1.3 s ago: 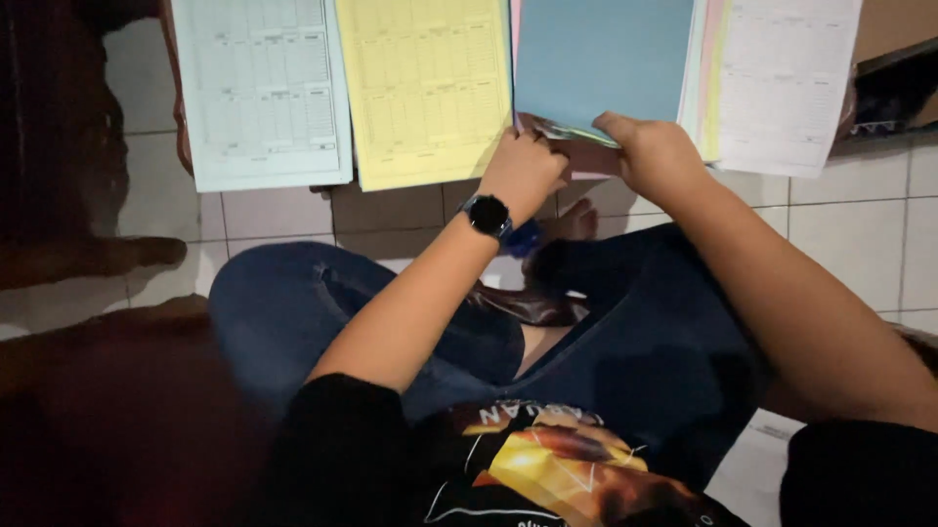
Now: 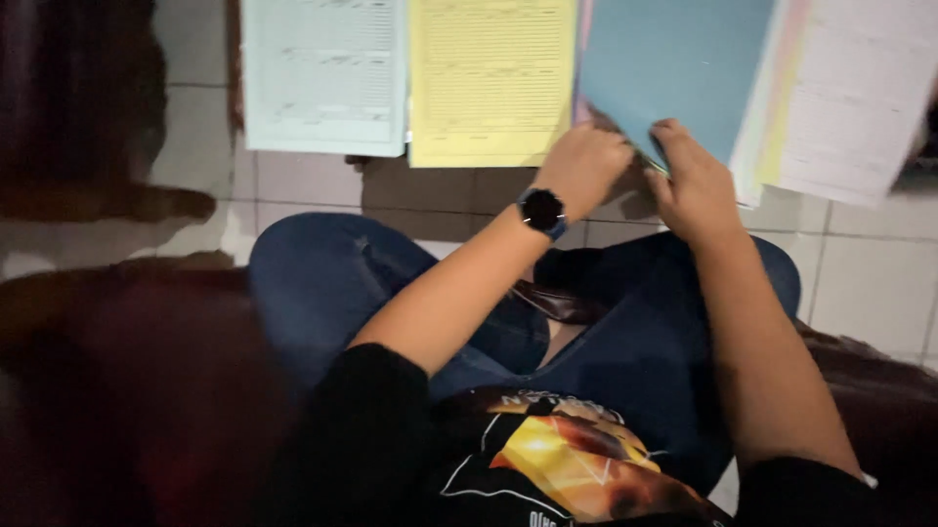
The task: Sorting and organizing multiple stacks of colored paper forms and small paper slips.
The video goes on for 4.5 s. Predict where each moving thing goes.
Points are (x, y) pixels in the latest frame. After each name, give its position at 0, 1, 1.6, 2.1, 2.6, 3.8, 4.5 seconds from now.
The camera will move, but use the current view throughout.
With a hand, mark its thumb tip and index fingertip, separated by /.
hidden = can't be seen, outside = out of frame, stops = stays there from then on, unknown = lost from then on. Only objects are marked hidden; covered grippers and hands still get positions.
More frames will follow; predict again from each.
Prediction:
stack of colored forms with blue cover: (682, 76) (481, 47) (323, 35) (325, 2) outside (667, 67) (669, 48)
left hand: (620, 155)/(621, 168) (447, 129)/(437, 143) (304, 146)/(287, 142) (246, 53)/(271, 52) (757, 174)/(771, 176) (611, 168)/(606, 171) (607, 156)/(613, 157)
right hand: (654, 175)/(650, 132) (492, 163)/(473, 126) (354, 109)/(332, 92) (372, 32)/(390, 39) outside (652, 171)/(643, 128) (656, 161)/(651, 128)

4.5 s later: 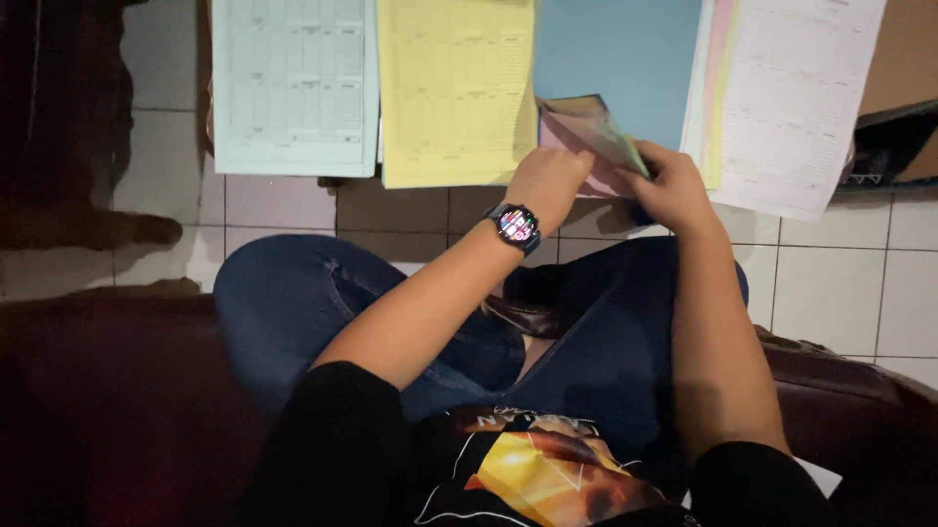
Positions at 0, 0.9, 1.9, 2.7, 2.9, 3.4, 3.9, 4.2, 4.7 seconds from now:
stack of colored forms with blue cover: (623, 70) (634, 93) (625, 87) (628, 90) (627, 91) (630, 97) (627, 97) (624, 102) (627, 81)
pink form sheet: (586, 154) (593, 163) (600, 147) (592, 151) (595, 153) (601, 153) (586, 159) (593, 175) (580, 174)
left hand: (571, 172)/(576, 173) (560, 163)/(556, 147) (565, 161)/(566, 143) (559, 175)/(558, 175) (556, 171)/(554, 175) (567, 176)/(572, 175) (560, 196)/(565, 174) (558, 181)/(566, 171) (584, 147)/(589, 141)
right hand: (617, 176)/(610, 145) (610, 168)/(614, 139) (618, 160)/(620, 157) (620, 162)/(619, 159) (619, 161)/(619, 152) (620, 160)/(619, 152) (621, 189)/(609, 148) (618, 184)/(609, 149) (635, 186)/(621, 135)

